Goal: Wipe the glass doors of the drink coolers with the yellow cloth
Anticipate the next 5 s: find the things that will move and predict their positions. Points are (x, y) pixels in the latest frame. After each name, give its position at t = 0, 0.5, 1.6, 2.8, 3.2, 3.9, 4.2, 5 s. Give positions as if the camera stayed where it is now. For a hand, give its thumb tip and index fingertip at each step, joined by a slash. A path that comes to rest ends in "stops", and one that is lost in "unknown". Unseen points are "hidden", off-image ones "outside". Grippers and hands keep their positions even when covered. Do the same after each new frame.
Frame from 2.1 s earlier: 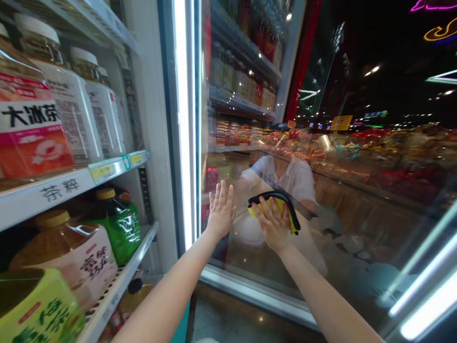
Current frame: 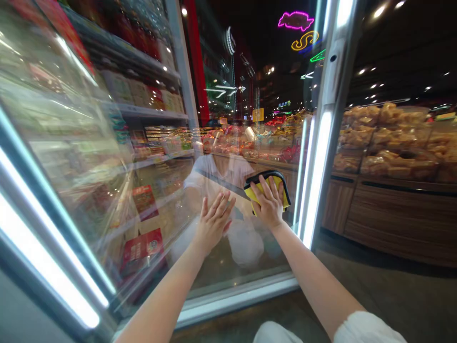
yellow cloth with black trim: (268, 191) (290, 193) (277, 182) (259, 166) (226, 182) (216, 182) (185, 152) (165, 174)
left hand: (229, 219)/(235, 200) (237, 215)/(251, 199) (238, 195)/(240, 174) (196, 192)/(181, 166) (185, 199)/(169, 172) (164, 205)/(150, 178) (152, 204)/(132, 177) (135, 213)/(109, 183)
right hand: (254, 200)/(251, 186) (278, 199)/(285, 182) (268, 187)/(261, 174) (240, 169)/(236, 155) (211, 193)/(199, 182) (200, 192)/(185, 181) (165, 163)/(151, 144) (150, 193)/(128, 182)

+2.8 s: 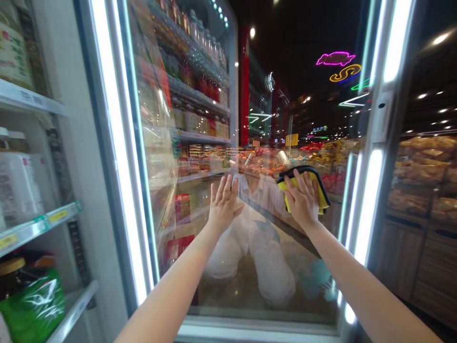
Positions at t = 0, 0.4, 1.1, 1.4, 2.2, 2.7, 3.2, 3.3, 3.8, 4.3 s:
yellow cloth with black trim: (303, 190) (271, 200) (262, 199) (243, 171) (225, 187) (206, 188) (192, 191) (199, 186) (179, 182) (158, 172)
left hand: (243, 205)/(236, 181) (233, 209)/(227, 185) (217, 211)/(213, 187) (208, 209)/(201, 185) (196, 214)/(187, 188) (188, 215)/(174, 191) (176, 217)/(155, 191) (172, 219)/(150, 192) (164, 226)/(146, 196) (159, 221)/(147, 195)
right hand: (285, 190)/(282, 177) (256, 207)/(247, 197) (247, 205)/(237, 194) (226, 178)/(220, 163) (211, 199)/(200, 189) (192, 200)/(182, 194) (179, 203)/(166, 199) (184, 199)/(171, 195) (166, 193)/(153, 191) (145, 180)/(135, 180)

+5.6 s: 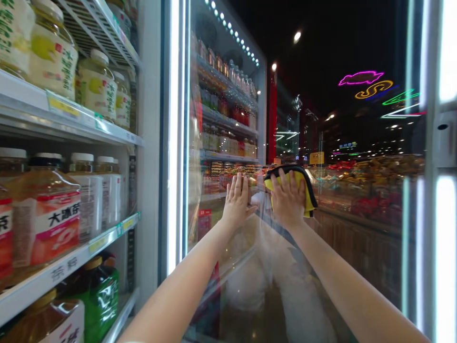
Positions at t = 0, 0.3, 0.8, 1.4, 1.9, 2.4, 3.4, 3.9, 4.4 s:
yellow cloth with black trim: (291, 189) (306, 170) (345, 171) (380, 195) (401, 193) (390, 187) (345, 180) (314, 174) (281, 171)
left hand: (255, 205)/(246, 177) (265, 204)/(260, 177) (288, 201)/(287, 172) (306, 202)/(309, 176) (318, 197)/(322, 171) (320, 195)/(326, 170) (282, 192)/(281, 168) (260, 193)/(258, 170) (232, 200)/(225, 176)
right hand: (273, 188)/(271, 172) (288, 173)/(285, 158) (322, 172)/(322, 155) (357, 187)/(364, 171) (375, 188)/(382, 170) (371, 184)/(375, 164) (328, 183)/(316, 171) (298, 178)/(288, 168) (264, 179)/(254, 169)

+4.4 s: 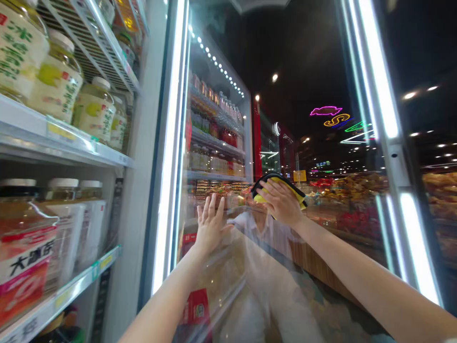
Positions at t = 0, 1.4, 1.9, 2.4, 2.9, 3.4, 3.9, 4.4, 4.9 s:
yellow cloth with black trim: (278, 191) (215, 191) (196, 188) (195, 181) (215, 163) (258, 168) (300, 185) (329, 183) (365, 165)
left hand: (230, 224)/(223, 199) (204, 244)/(190, 216) (204, 238)/(190, 216) (195, 225)/(189, 206) (190, 212)/(181, 193) (221, 195)/(214, 172) (244, 182)/(236, 158) (283, 178)/(286, 156) (320, 167)/(331, 147)
right hand: (263, 200)/(253, 190) (199, 204)/(192, 201) (181, 197)/(173, 195) (182, 189)/(175, 187) (202, 174)/(193, 166) (241, 175)/(234, 164) (281, 186)/(280, 177) (324, 184)/(322, 171) (359, 169)/(362, 153)

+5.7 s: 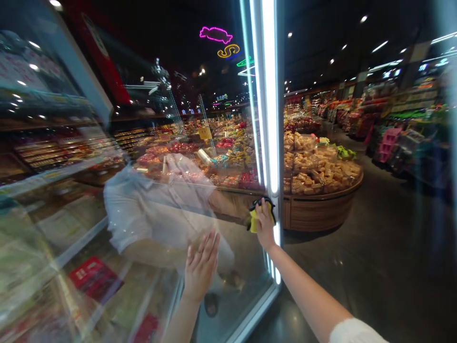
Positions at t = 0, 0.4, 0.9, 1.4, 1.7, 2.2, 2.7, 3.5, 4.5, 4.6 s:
yellow cloth with black trim: (261, 215) (249, 225) (232, 231) (217, 233) (201, 266) (193, 233) (250, 196) (255, 190) (202, 214) (202, 226)
left hand: (218, 252)/(220, 236) (201, 260)/(194, 245) (177, 280)/(162, 268) (152, 312)/(128, 303) (140, 331)/(114, 322) (151, 311)/(123, 308) (204, 256)/(201, 241) (218, 240)/(213, 224) (169, 274)/(146, 266) (161, 283)/(134, 276)
right hand: (257, 217)/(254, 203) (243, 227)/(235, 215) (225, 240)/(214, 228) (205, 244)/(195, 233) (191, 283)/(170, 287) (185, 250)/(166, 245) (241, 198)/(241, 183) (250, 189)/(253, 174) (195, 226)/(184, 210) (193, 242)/(178, 231)

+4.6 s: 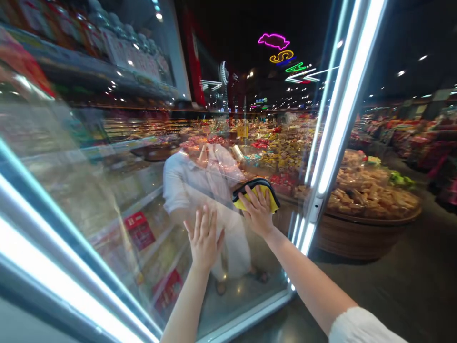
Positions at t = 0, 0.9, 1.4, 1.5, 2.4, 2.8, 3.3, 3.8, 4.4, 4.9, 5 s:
yellow cloth with black trim: (256, 197) (211, 215) (184, 225) (185, 216) (121, 223) (146, 267) (100, 222) (94, 182) (131, 140) (189, 130) (225, 137)
left hand: (222, 227)/(215, 212) (180, 262)/(164, 247) (156, 266)/(127, 252) (149, 268)/(116, 255) (126, 294)/(102, 275) (107, 327)/(96, 297) (104, 299)/(82, 280) (104, 263)/(71, 247) (123, 223)/(85, 208) (159, 191)/(135, 167) (166, 188)/(143, 164)
right hand: (246, 208)/(238, 195) (199, 234)/(184, 224) (167, 246)/(146, 242) (167, 238)/(146, 234) (96, 254)/(68, 255) (134, 293)/(108, 302) (69, 245)/(29, 247) (59, 208)/(13, 204) (104, 164)/(69, 144) (166, 145)/(147, 124) (198, 144)/(189, 121)

